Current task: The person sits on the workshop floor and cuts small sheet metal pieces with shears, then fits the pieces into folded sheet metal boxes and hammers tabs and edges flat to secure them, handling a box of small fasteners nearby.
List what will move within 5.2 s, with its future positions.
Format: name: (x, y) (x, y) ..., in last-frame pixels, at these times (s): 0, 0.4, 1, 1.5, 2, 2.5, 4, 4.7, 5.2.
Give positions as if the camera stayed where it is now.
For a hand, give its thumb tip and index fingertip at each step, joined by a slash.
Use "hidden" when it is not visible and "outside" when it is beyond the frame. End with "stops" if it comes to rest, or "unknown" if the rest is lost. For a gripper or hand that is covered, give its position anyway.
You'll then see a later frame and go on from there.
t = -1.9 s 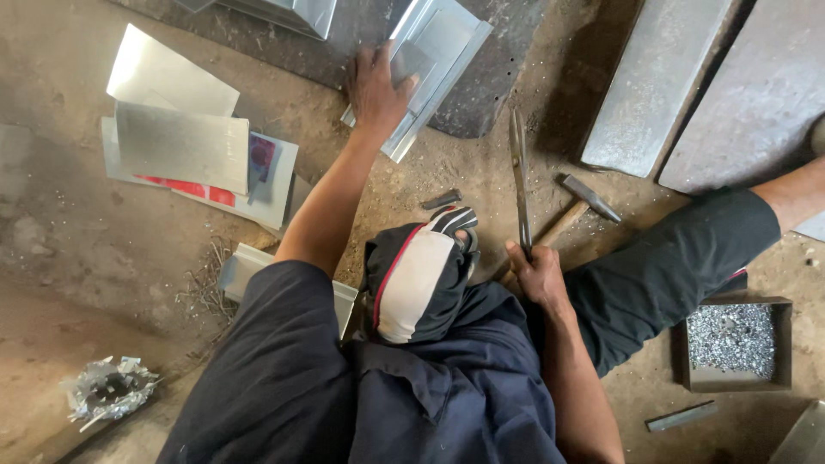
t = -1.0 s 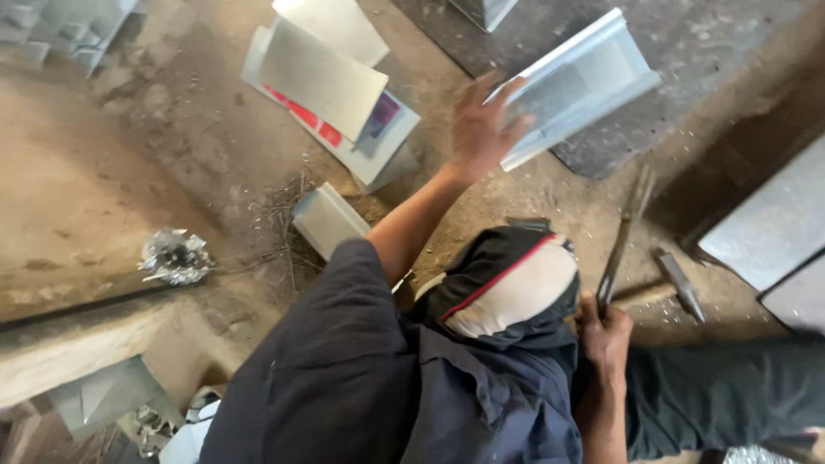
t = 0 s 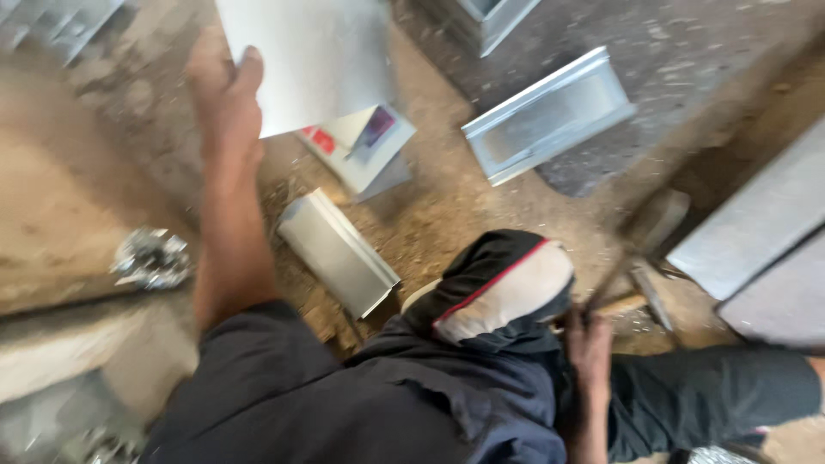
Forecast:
long metal shears: (625, 264) (581, 266) (612, 262) (601, 258) (605, 254) (598, 252) (608, 260) stops
flat silver metal sheet: (309, 58) (623, 123) (675, 164) (670, 169) (665, 187) (648, 214) (656, 154) (677, 180) (666, 206)
left hand: (264, 59)/(260, 39) (524, 116)/(534, 99) (580, 130)/(599, 109) (579, 136)/(597, 116) (579, 176)/(594, 123) (565, 198)/(580, 159) (619, 152)/(634, 122) (635, 174)/(655, 138) (620, 206)/(645, 170)
right hand: (576, 309)/(579, 301) (554, 315)/(547, 302) (576, 305)/(577, 287) (565, 302)/(556, 303) (570, 299)/(561, 309) (567, 292)/(559, 308) (574, 298)/(566, 289) (574, 296)/(569, 317) (575, 294)/(567, 319)

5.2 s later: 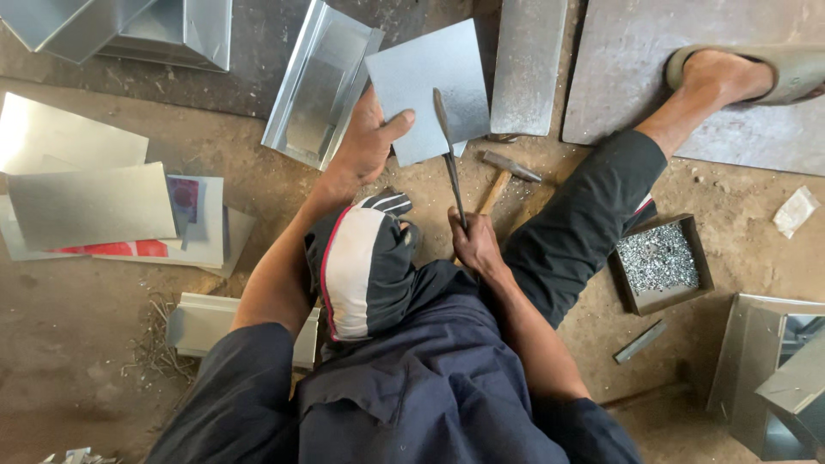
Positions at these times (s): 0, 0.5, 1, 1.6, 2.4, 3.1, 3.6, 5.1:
long metal shears: (451, 161) (456, 164) (447, 168) (422, 195) (419, 213) (420, 200) (421, 199) (421, 215)
flat silver metal sheet: (429, 93) (436, 126) (370, 117) (330, 70) (337, 58) (337, 58) hidden hidden
square silver metal piece: (440, 93) (440, 93) (440, 93) (440, 93) (440, 93) (440, 93) (440, 93) (469, 101)
small rectangular metal piece: hidden hidden (454, 113) (454, 113) (460, 106) (313, 106) (322, 92) hidden
left hand: (411, 117)/(406, 73) (421, 149)/(422, 115) (369, 129)/(356, 107) (324, 59)/(307, 26) (448, 121)/(446, 67) (320, 99)/(320, 101) (303, 142)/(310, 123) (426, 155)/(461, 116)
right hand: (451, 211)/(463, 235) (456, 209)/(466, 228) (447, 213)/(467, 237) (433, 234)/(447, 244) (428, 269)/(450, 270) (436, 253)/(452, 255) (437, 254)/(455, 259) (441, 259)/(454, 267)

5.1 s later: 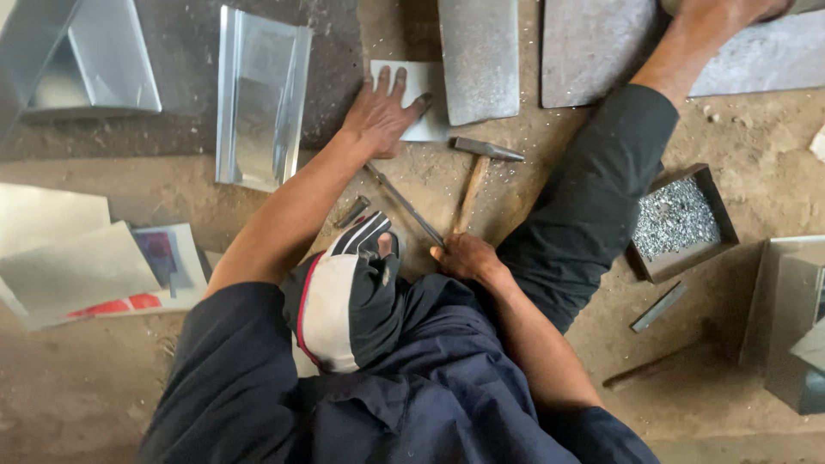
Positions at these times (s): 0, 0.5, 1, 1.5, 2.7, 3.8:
long metal shears: (406, 206) (400, 180) (406, 162) (408, 154) (421, 150) (415, 182)
square silver metal piece: (410, 101) (277, 84) (286, 48) (314, 60) (376, 131) (245, 84)
small rectangular metal piece: hidden hidden hidden hidden (426, 92) (414, 112)
left hand: (395, 145)/(424, 94) (273, 101)/(264, 72) (291, 63)/(283, 33) (315, 77)/(309, 45) (377, 147)/(377, 126) (237, 74)/(211, 51)
right hand: (434, 250)/(451, 254) (432, 238)/(432, 237) (428, 229)/(421, 211) (428, 221)/(438, 234) (436, 207)/(433, 212) (433, 230)/(456, 242)

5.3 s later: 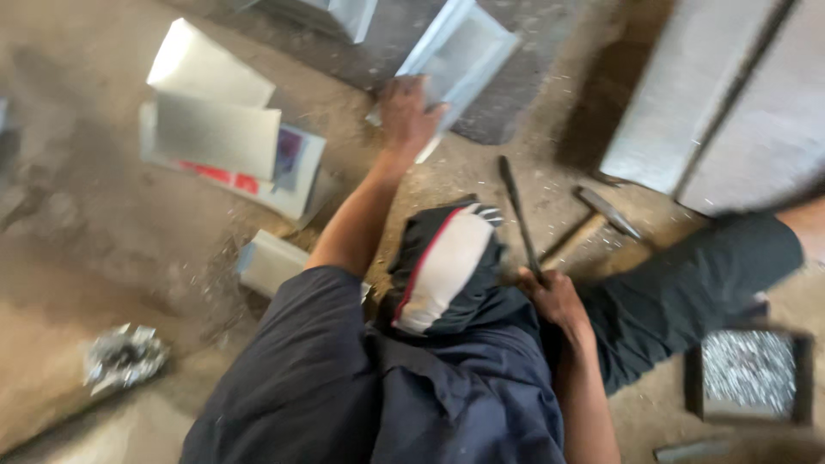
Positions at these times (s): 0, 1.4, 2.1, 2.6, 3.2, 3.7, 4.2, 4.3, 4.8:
long metal shears: (521, 222) (627, 180) (572, 202) (573, 198) (573, 192) (570, 195) (567, 197) (564, 177) (593, 202)
flat silver metal sheet: (217, 135) (236, 8) (590, 51) (600, 81) (594, 105) (584, 138) (577, 162) (569, 161) (508, 45)
left hand: (452, 104)/(429, 69) (172, 80)/(193, 74) (505, 62)/(502, 13) (514, 82)/(522, 42) (515, 114)/(518, 71) (509, 144)/(514, 107) (512, 136)/(503, 67) (528, 138)/(546, 69) (482, 66)/(484, 35)
right hand: (521, 273)/(532, 287) (561, 233)/(554, 256) (549, 260)/(542, 247) (546, 255)/(542, 267) (549, 247)/(550, 271) (550, 247)/(549, 270) (548, 245)/(549, 254) (544, 244)/(546, 251) (553, 239)/(545, 261)

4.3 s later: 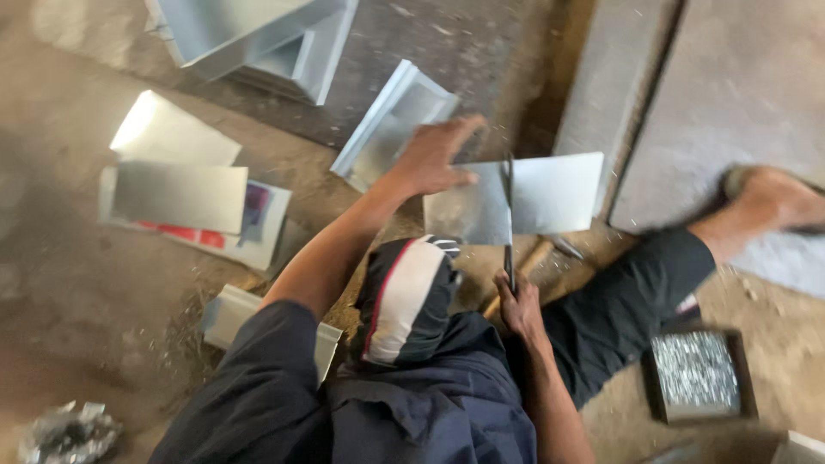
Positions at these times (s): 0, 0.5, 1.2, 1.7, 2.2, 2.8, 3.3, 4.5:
long metal shears: (508, 213) (536, 232) (505, 226) (503, 223) (503, 222) (495, 223) (485, 242) (458, 273)
flat silver metal sheet: (511, 198) (443, 105) (500, 130) (503, 158) (499, 185) (450, 179) (413, 118) (413, 118)
small rectangular metal piece: hidden hidden hidden hidden hidden (502, 202) (502, 202) (395, 144)
left hand: (471, 181)/(477, 123) (423, 123)/(423, 98) (480, 145)/(478, 117) (483, 178)/(486, 146) (481, 204)/(485, 177) (450, 182)/(437, 154) (413, 103)/(406, 82) (371, 160)/(376, 147)
right hand: (499, 275)/(502, 281) (506, 269)/(502, 291) (496, 277)/(495, 286) (496, 274)/(498, 292) (492, 269)/(497, 291) (488, 271)/(497, 295) (482, 286)/(494, 309) (468, 314)/(482, 325)

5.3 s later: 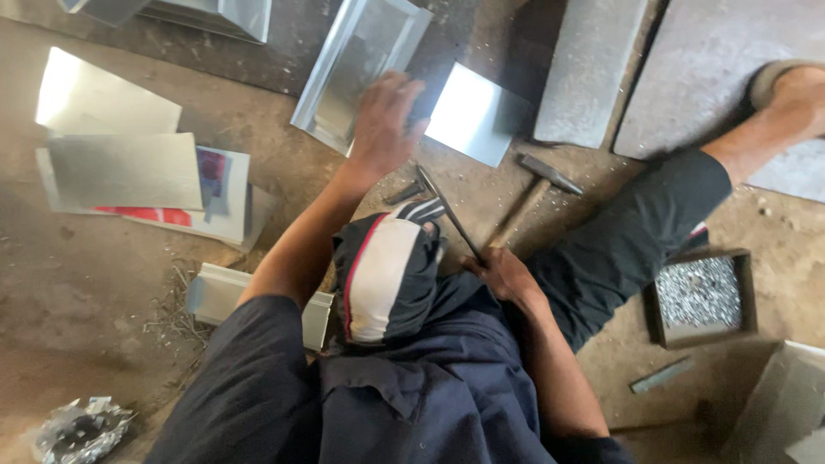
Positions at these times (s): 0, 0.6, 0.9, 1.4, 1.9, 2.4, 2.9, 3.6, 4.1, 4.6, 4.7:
long metal shears: (451, 217) (474, 222) (506, 155) (493, 165) (496, 161) (493, 158) (491, 162) (478, 178) (456, 197) (458, 211) (459, 214)
square silver metal piece: (474, 115) (478, 91) (396, 32) (467, 21) (487, 46) (492, 77) (489, 113) (392, 75) (373, 51) stops
left hand: (426, 122)/(420, 79) (441, 96)/(463, 87) (388, 56)/(373, 17) (446, 46)/(438, 12) (465, 70)/(462, 34) (471, 106)/(468, 68) (468, 143)/(472, 106) (394, 72)/(381, 50) (369, 15)/outside (487, 129)/(513, 126) (502, 145)/(510, 145)
right hand: (462, 259)/(477, 265) (478, 266)/(480, 275) (488, 227)/(492, 246) (486, 226)/(478, 217) (489, 223)/(488, 230) (486, 219)/(487, 232) (482, 215)/(486, 235) (475, 227)/(487, 250) (463, 242)/(474, 255) (462, 254)/(480, 269) (463, 257)/(482, 273)

